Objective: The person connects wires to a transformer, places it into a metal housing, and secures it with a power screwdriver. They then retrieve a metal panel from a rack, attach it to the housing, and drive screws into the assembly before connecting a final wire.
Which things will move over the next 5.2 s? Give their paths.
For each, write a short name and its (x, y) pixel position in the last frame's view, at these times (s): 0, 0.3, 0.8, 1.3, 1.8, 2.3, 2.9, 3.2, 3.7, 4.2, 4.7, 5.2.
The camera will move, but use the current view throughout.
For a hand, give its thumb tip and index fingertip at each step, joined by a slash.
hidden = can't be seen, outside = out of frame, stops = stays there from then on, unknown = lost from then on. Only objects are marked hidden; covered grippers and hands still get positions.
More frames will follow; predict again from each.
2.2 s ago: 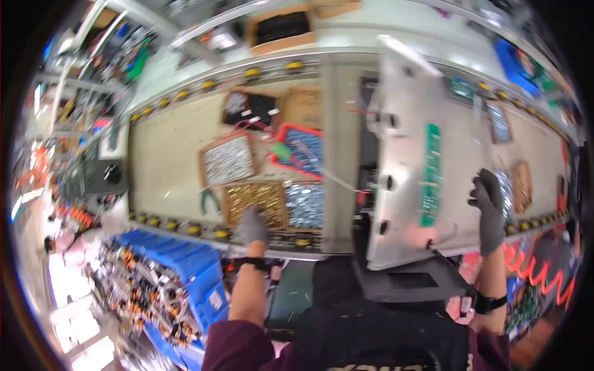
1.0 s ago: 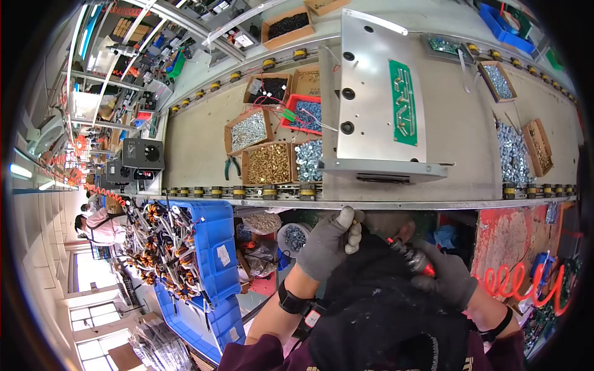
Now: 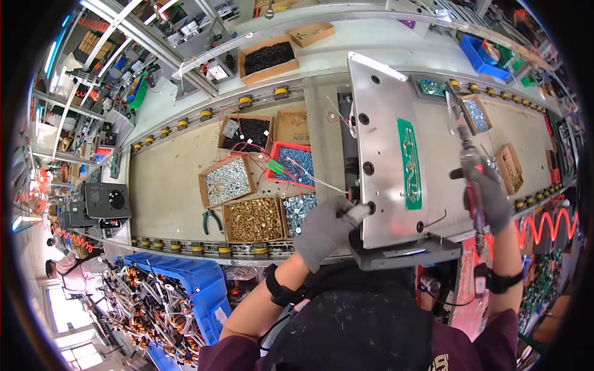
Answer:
silver metal housing with green circuit board: (392, 165) (390, 158) (370, 155) (387, 166) (401, 168) (403, 166) (408, 170) (408, 172) (408, 172) (408, 172) (418, 177) (407, 172)
red pneumatic screwdriver: (473, 176) (435, 155) (430, 135) (469, 170) (403, 326) (377, 301) (380, 299) (373, 312) (378, 322) (398, 320) (439, 291) (448, 288)
left hand: (364, 209)/(351, 215) (372, 214)/(354, 219) (350, 216)/(334, 219) (358, 225)/(348, 216) (379, 224)/(368, 223) (381, 223)/(378, 216) (376, 232)/(374, 229) (364, 256)/(366, 255) (387, 276)/(380, 281) (402, 296)/(398, 288) (446, 214)/(464, 205) (443, 219)/(453, 208)
right hand: (467, 170)/(461, 164) (430, 145)/(427, 152) (427, 129)/(421, 128) (474, 164)/(462, 162) (383, 346)/(410, 312) (359, 317)/(380, 293) (358, 315)/(389, 292) (352, 329)/(382, 301) (359, 336)/(386, 312) (384, 333)/(400, 309) (429, 303)/(441, 284) (435, 298)/(453, 279)

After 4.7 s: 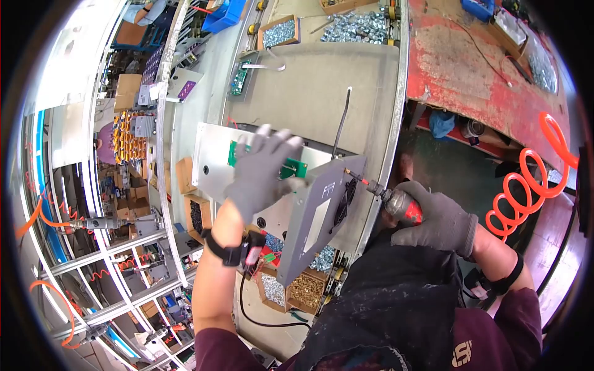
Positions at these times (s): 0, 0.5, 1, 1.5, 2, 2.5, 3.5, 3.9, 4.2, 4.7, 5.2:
silver metal housing with green circuit board: (265, 185) (266, 188) (251, 181) stops
red pneumatic screwdriver: (404, 207) (402, 195) (450, 85) (443, 57) outside (140, 215) (147, 241) (147, 240) (162, 226) (179, 231) (158, 254)
left hand: (295, 175)/(291, 145) (311, 170)/(308, 147) (231, 228)/(228, 225) (279, 230)/(272, 230) (250, 251)/(253, 246) (209, 224)/(226, 212) (215, 218)/(222, 216) (210, 222)/(215, 218) (234, 241)/(244, 230) (244, 243)/(252, 239) (230, 234)/(241, 233)
right hand: (397, 240)/(403, 192) (397, 228)/(400, 175) (448, 88)/(440, 81) (435, 58)/(445, 43) outside (115, 215)/(120, 198) (142, 252)/(139, 227) (141, 250)/(138, 225) (159, 233)/(155, 212) (188, 238)/(176, 227) (155, 264)/(153, 241)

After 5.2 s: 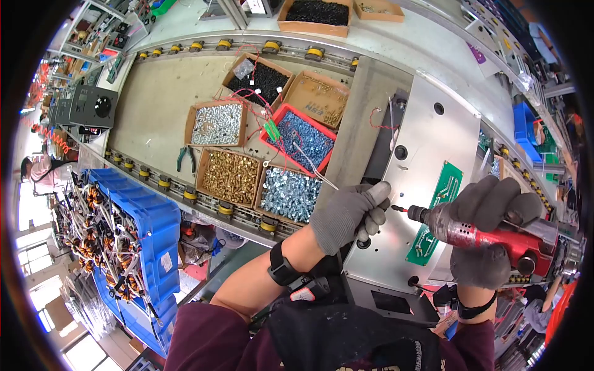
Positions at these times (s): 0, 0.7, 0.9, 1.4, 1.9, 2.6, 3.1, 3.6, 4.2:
red pneumatic screwdriver: (487, 237) (485, 251) (478, 256) (440, 273) (410, 303) (512, 291) (433, 306) hidden hidden
white wire with ring terminal: (316, 170) (316, 170) (316, 170) (316, 170) (316, 170) (323, 181) (325, 151) (359, 200) (371, 197)
left hand: (383, 183)/(384, 205) (395, 186)/(395, 222) (375, 179)/(371, 211) (349, 198)/(346, 214) (343, 195)/(341, 212) (329, 180)/(319, 182) (318, 132)/(319, 133) (367, 206)/(373, 200) (367, 189)/(378, 189)
right hand: (488, 257)/(502, 213) (486, 281)/(503, 230) (471, 268)/(491, 224) (412, 292)/(429, 262) (389, 315)/(390, 306) (520, 295)/(528, 276) (431, 299)/(438, 300) (494, 285)/(508, 274) (389, 216)/(380, 203)

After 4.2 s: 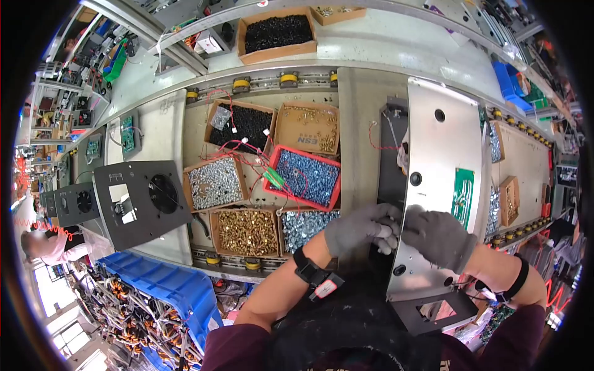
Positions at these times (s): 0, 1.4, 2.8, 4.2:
silver metal housing with green circuit board: (438, 199) (426, 207) (415, 212) (409, 225)
white wire with ring terminal: (394, 225) (361, 207) stops
left hand: (392, 225)/(399, 216) (374, 90)/(366, 97) (378, 178)/(397, 171) (375, 202)/(395, 200)
right hand: (418, 243)/(407, 235) (442, 151)/(448, 152) (419, 160)/(419, 150) (407, 177)/(411, 167)

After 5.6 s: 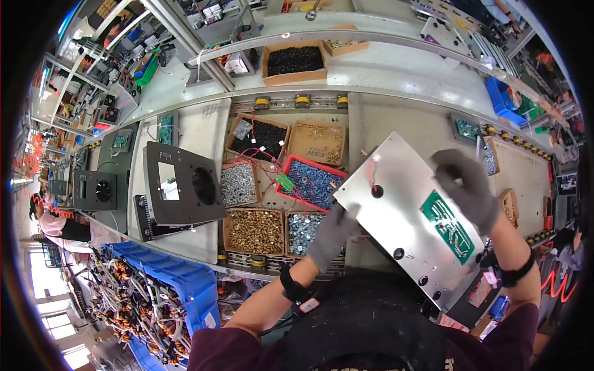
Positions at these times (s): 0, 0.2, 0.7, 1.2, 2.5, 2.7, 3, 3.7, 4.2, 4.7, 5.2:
silver metal housing with green circuit board: (418, 223) (424, 211) (431, 202) (533, 208) stops
gray conveyor pallet: (399, 148) (399, 148) (399, 148) (399, 148) (399, 195) (425, 189) (473, 190) (513, 198) stops
small green circuit board: (286, 183) (286, 183) (286, 183) (286, 183) (286, 183) (286, 183) (286, 183) (286, 183) (283, 183) (302, 200) (332, 201)
red wire with white connector: hidden hidden hidden hidden hidden hidden hidden (270, 189) (267, 188) (303, 205) (331, 177)
left hand: (357, 209)/(355, 199) (390, 182)/(387, 170) (423, 136)/(417, 139) (375, 179)/(362, 179) (385, 245)/(373, 243) (416, 243)/(411, 243) (442, 257)/(447, 246) (222, 237)/(222, 239) (263, 194)/(259, 188) (288, 188)/(290, 175) (274, 186)/(269, 175)
right hand: (444, 178)/(441, 165) (514, 254)/(513, 235) unknown

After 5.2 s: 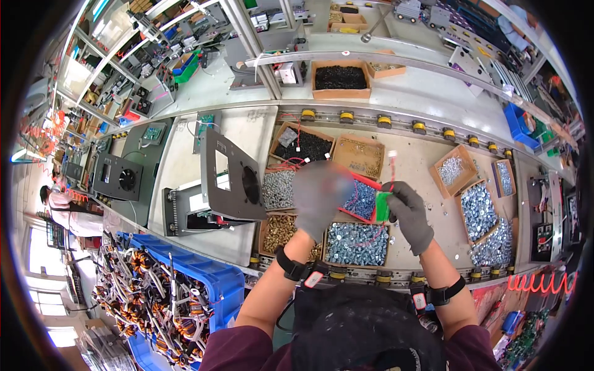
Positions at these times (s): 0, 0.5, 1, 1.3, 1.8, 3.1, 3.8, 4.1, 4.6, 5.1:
white conveyor pallet: (218, 162) (218, 162) (218, 162) (218, 162) (218, 162) (218, 162) (218, 162) (199, 169) (215, 172) (269, 152)
small green circuit board: (382, 206) (403, 207) (457, 215) (461, 247) (497, 353) hidden hidden hidden hidden hidden
red wire with white connector: (390, 181) (391, 194) (353, 172) (380, 178) (462, 238) (442, 261) (370, 228) (339, 193) stops
left hand: (337, 186)/(333, 176) (404, 183)/(396, 193) (379, 184)/(379, 182) (422, 193)/(418, 190) (498, 251)/(494, 248) (471, 268)/(472, 263) (350, 217)/(355, 212) (238, 238)/(229, 241) (241, 230)/(225, 230) (277, 234)/(259, 236)
right hand: (391, 197)/(386, 189) (397, 218)/(411, 199) (466, 210)/(465, 204) (476, 250)/(477, 243) (503, 355)/(502, 355) (468, 284)/(461, 285) (380, 256)/(378, 245) (352, 207)/(353, 208) (373, 145)/(369, 144) (472, 227)/(473, 225)

